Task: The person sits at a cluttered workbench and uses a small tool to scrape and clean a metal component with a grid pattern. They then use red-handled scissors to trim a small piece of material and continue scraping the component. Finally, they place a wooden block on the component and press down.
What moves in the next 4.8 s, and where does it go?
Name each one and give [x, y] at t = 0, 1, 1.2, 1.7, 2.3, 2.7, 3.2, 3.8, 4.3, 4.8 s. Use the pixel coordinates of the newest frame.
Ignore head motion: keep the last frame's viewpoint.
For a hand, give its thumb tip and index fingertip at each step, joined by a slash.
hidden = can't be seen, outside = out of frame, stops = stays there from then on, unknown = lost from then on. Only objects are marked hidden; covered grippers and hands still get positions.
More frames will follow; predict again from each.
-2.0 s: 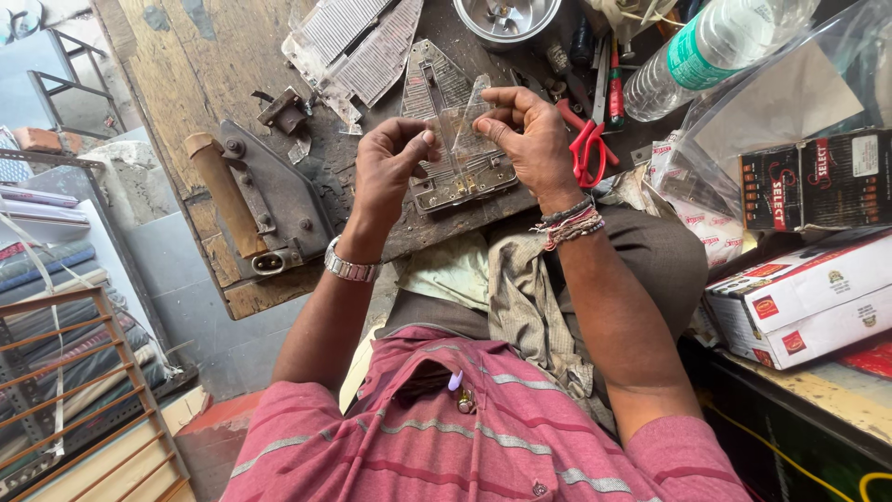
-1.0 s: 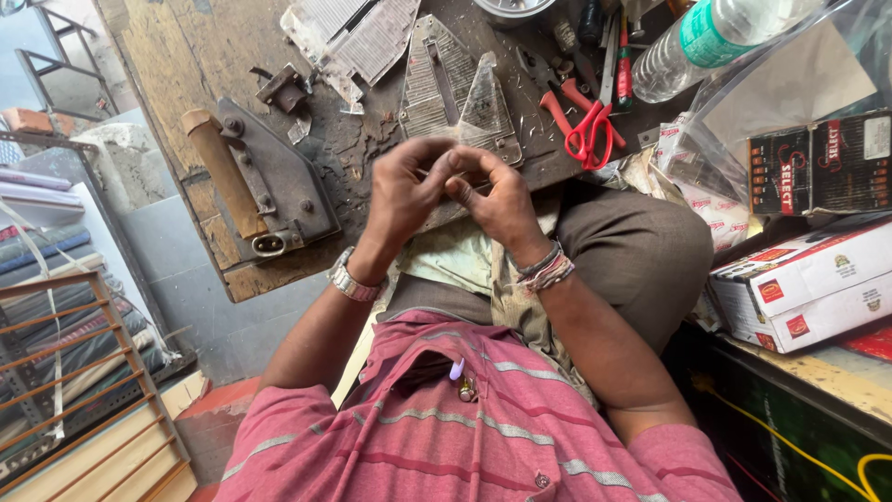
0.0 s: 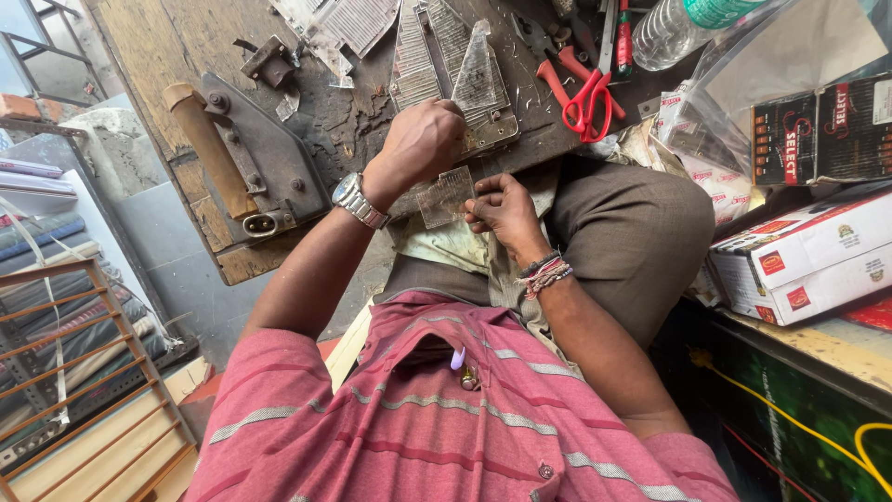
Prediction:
clear rectangular mica sheet: [446, 198] [442, 167] [440, 168] [441, 172] [436, 167] [437, 169] [435, 169] [431, 187] [453, 165] [458, 105]
left hand: [454, 126]/[443, 146] [446, 124]/[448, 138] [447, 121]/[446, 137] [445, 122]/[441, 140] [447, 124]/[448, 139] [446, 125]/[446, 142] [446, 121]/[443, 139] [449, 124]/[443, 141] [445, 131]/[449, 125] [457, 102]/[461, 104]
right hand: [468, 201]/[477, 187] [450, 199]/[446, 171] [452, 187]/[447, 167] [458, 180]/[442, 163] [453, 177]/[444, 158] [446, 177]/[444, 165] [440, 179]/[440, 169] [431, 213]/[435, 207] [473, 172]/[461, 152] [468, 99]/[469, 89]

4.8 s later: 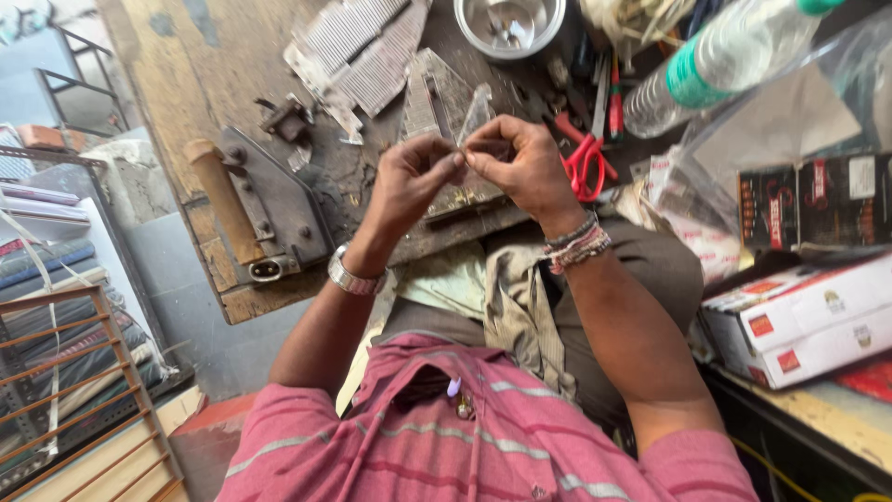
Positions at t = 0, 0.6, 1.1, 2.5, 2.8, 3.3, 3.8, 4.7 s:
left hand: [459, 157]/[463, 158] [459, 152]/[467, 156] [457, 142]/[461, 149] [456, 158]/[464, 151] [445, 163]/[443, 125] [452, 162]/[461, 156] [419, 125]/[450, 150] [449, 158]/[442, 170]

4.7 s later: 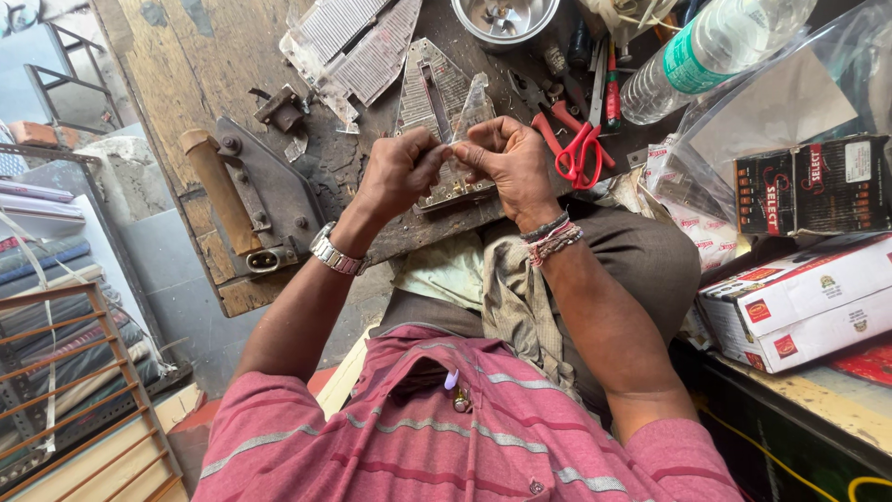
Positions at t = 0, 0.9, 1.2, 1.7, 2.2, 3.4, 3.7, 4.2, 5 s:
clear rectangular mica sheet: [450, 156] [448, 220] [451, 231] [452, 217] [441, 201] [440, 202] [439, 202] [428, 195] [427, 194]
left hand: [446, 149]/[439, 161] [443, 218]/[432, 223] [456, 186]/[448, 172] [456, 172]/[450, 180] [454, 178]/[450, 182] [456, 181]/[453, 183] [457, 179]/[452, 185] [405, 191]/[402, 181] [398, 189]/[396, 191]
right hand: [462, 145]/[472, 132] [459, 233]/[454, 235] [449, 254]/[447, 262] [448, 239]/[445, 244] [433, 205]/[430, 213] [435, 207]/[431, 218] [437, 210]/[435, 219] [454, 209]/[452, 212] [445, 212]/[449, 181]

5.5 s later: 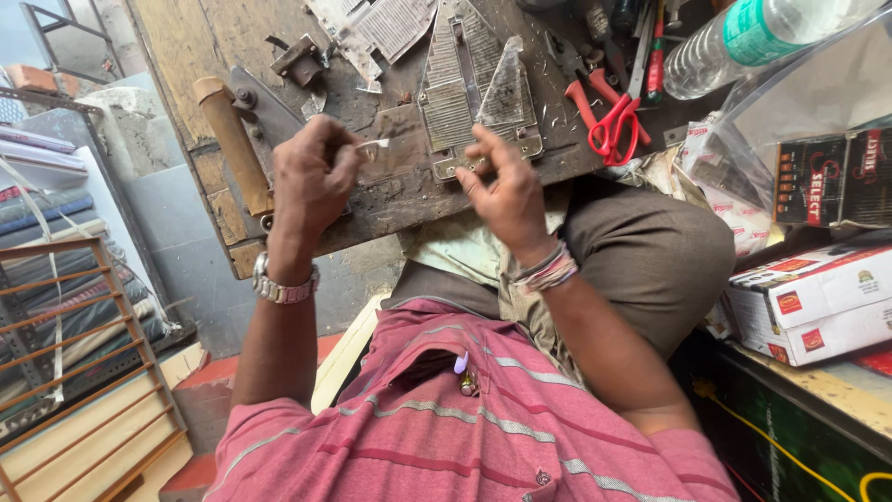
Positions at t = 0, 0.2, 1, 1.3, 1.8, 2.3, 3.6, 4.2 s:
clear rectangular mica sheet: [368, 145] [456, 129] [438, 80] [430, 69] [417, 27] [446, 8] [368, 14] [426, 53]
red-handled scissors: [624, 107] [624, 107] [632, 96] [615, 122] [494, 155] [485, 146] [488, 163] [494, 151]
left hand: [345, 141]/[349, 150] [426, 108]/[428, 115] [409, 84]/[411, 66] [402, 76]/[406, 62] [408, 48]/[390, 29] [431, 42]/[429, 31] [356, 0]/outside [421, 47]/outside
right hand: [461, 173]/[478, 126] [493, 125]/[495, 90] [597, 134]/[625, 109] [592, 151]/[620, 118] [484, 201]/[497, 140] [489, 195]/[482, 127] [493, 209]/[484, 151] [501, 198]/[493, 140]

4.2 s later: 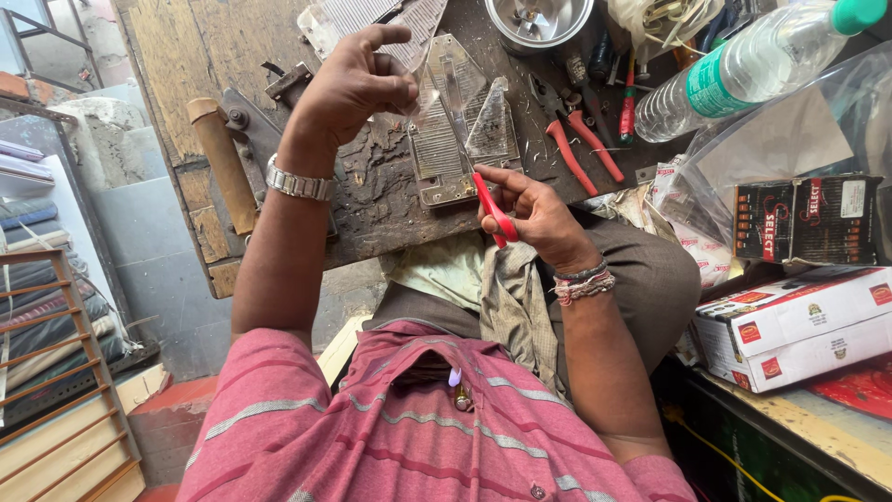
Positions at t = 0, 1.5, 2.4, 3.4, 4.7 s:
clear rectangular mica sheet: [415, 86] [467, 155] [456, 223] [451, 210] [454, 195]
red-handled scissors: [478, 181] [579, 128] stops
left hand: [412, 82]/[406, 32] [446, 170]/[437, 167] [453, 211]/[450, 213] [460, 174]/[458, 180] [462, 175]/[462, 180]
right hand: [484, 225]/[477, 170] [530, 154]/[538, 139] [457, 221]/[463, 207] [462, 214]/[454, 220] [462, 209]/[470, 211]

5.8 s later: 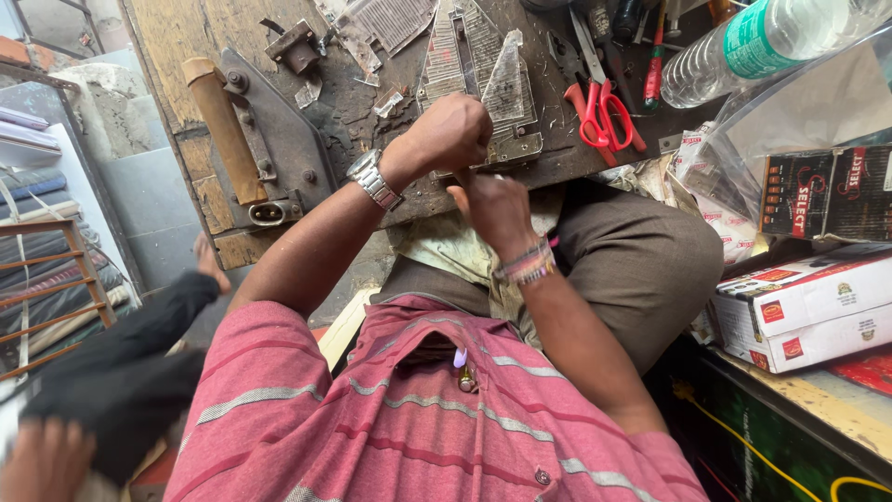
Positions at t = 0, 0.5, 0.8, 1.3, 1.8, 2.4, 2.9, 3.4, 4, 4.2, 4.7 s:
triangular mica piece: [507, 82] [507, 82] [507, 82] [507, 82] [507, 82] [506, 85] [526, 83] [506, 83] [512, 81] [513, 80] [497, 85]
left hand: [472, 144]/[474, 149] [471, 149]/[470, 153] [469, 151]/[465, 156] [466, 163]/[469, 131] [469, 108]/[470, 90] [487, 129]/[478, 79] [494, 105]/[494, 103] [491, 97]/[496, 89] [503, 91]/[501, 84] [498, 93]/[497, 86] [481, 89]/[480, 86]
right hand: [452, 191]/[457, 178] [480, 199]/[473, 187] [483, 184]/[475, 171] [542, 164]/[549, 152] [545, 129]/[551, 114] [511, 52]/[516, 52] [543, 72]/[559, 56] [502, 89]/[511, 62] [516, 86]/[522, 74] [517, 78]/[522, 70] [510, 91]/[517, 77]

